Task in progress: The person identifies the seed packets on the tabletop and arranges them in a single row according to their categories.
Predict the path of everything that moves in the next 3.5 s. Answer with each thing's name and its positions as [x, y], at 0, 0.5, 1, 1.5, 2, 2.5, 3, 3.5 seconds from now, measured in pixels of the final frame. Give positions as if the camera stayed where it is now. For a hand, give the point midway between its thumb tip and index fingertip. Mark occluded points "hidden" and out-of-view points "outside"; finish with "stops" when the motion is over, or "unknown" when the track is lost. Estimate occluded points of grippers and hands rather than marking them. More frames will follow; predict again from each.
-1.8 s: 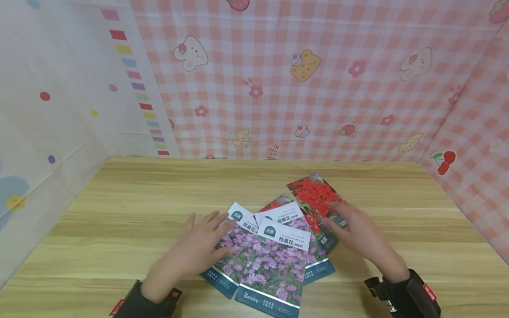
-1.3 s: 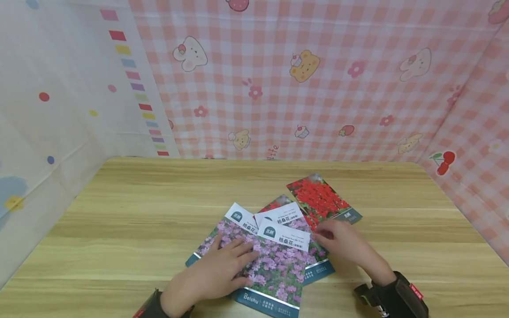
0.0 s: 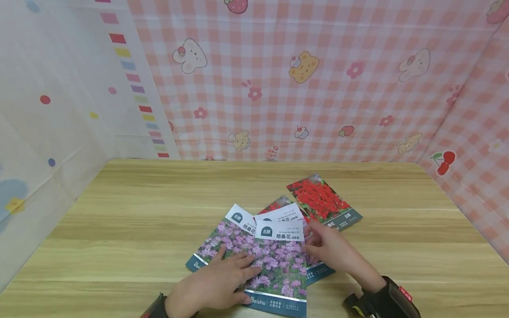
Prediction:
purple flower seed packet: [276, 265] [279, 263] [282, 252] [280, 243] [277, 237] [268, 232] [233, 215] [193, 204]
left hand: [257, 280] [255, 266] [249, 239] [250, 234] [250, 228] [241, 224] [207, 208] [169, 201]
right hand: [299, 239] [300, 234] [307, 225] [307, 221] [307, 219] [301, 218] [300, 218] [291, 221]

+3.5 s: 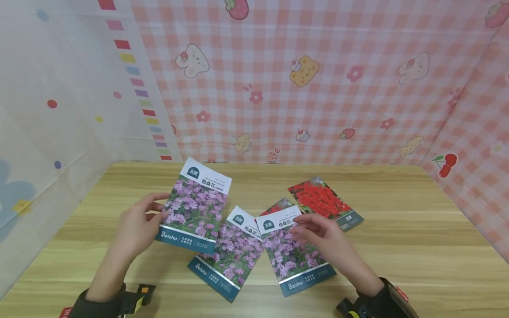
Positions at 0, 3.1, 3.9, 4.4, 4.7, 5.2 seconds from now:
purple flower seed packet: [195, 206] [141, 240] stops
right hand: [292, 223] [217, 270] [236, 246] [253, 236] [256, 238] [257, 241]

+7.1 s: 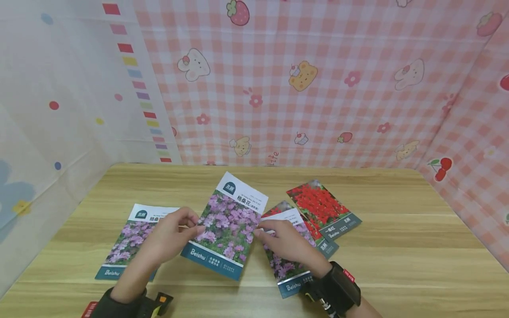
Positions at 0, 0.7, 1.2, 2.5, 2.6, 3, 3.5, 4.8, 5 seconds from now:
purple flower seed packet: [227, 226] [238, 221] [241, 220] [210, 229] [207, 231] [200, 241] [197, 244] stops
left hand: [203, 224] [216, 231] [218, 221] [193, 229] [190, 231] [180, 238] [176, 246] [201, 248] [201, 247]
right hand: [252, 228] [261, 222] [264, 220] [239, 238] [235, 246] [222, 273] [220, 290] stops

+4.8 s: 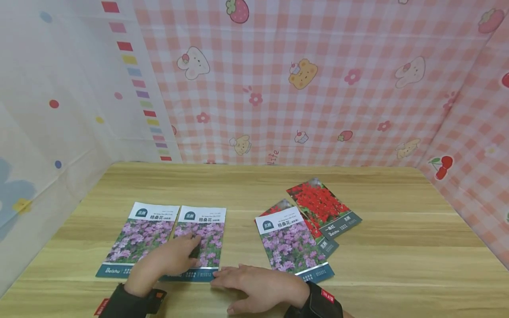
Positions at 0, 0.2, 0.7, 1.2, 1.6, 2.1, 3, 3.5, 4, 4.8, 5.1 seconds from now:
purple flower seed packet: [292, 247] [292, 247] [292, 247] [292, 247] [292, 247] [292, 247] [293, 248] [291, 247] [289, 246] [273, 226] [268, 229]
left hand: [201, 246] [201, 246] [205, 242] [222, 243] [236, 250] [259, 267] [273, 268] [271, 268] [264, 259] [247, 232] [244, 231]
right hand: [220, 291] [219, 291] [224, 275] [251, 240] [277, 224] [298, 224] [305, 227] [304, 227] [303, 222] [293, 210] [290, 212]

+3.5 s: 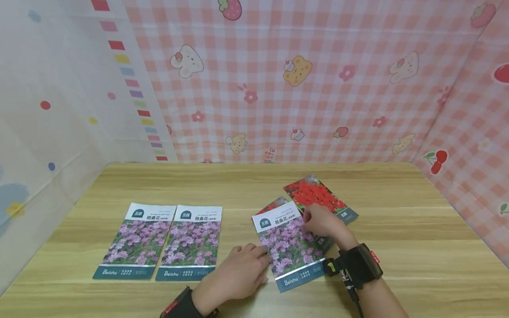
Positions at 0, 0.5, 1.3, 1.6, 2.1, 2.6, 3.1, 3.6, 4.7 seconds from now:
purple flower seed packet: [289, 245] [286, 243] [270, 224] [265, 227] [258, 226] [250, 233] [249, 236] [248, 238] [246, 241]
left hand: [269, 265] [262, 257] [244, 230] [241, 229] [236, 226] [226, 226] [225, 236] [224, 241] [247, 239]
right hand: [301, 224] [300, 220] [290, 208] [287, 210] [278, 213] [269, 222] [268, 226] [267, 228] [282, 219]

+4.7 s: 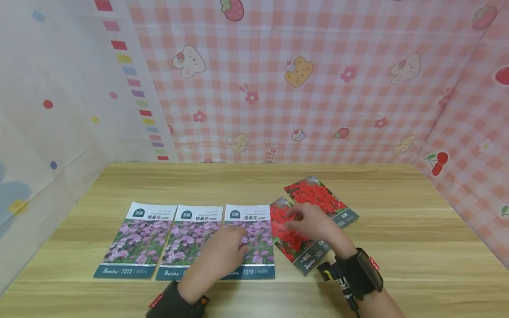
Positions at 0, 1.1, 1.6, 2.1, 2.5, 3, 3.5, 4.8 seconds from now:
red flower seed packet: [321, 204] [321, 204] [321, 204] [321, 204] [321, 203] [322, 202] [326, 202] [343, 204]
left hand: [248, 239] [296, 268] [282, 252] [267, 255] [268, 255] [304, 280] [302, 285] [296, 289]
right hand: [283, 219] [301, 215] [287, 227] [287, 230] [290, 231] [297, 219] [308, 216] [301, 219]

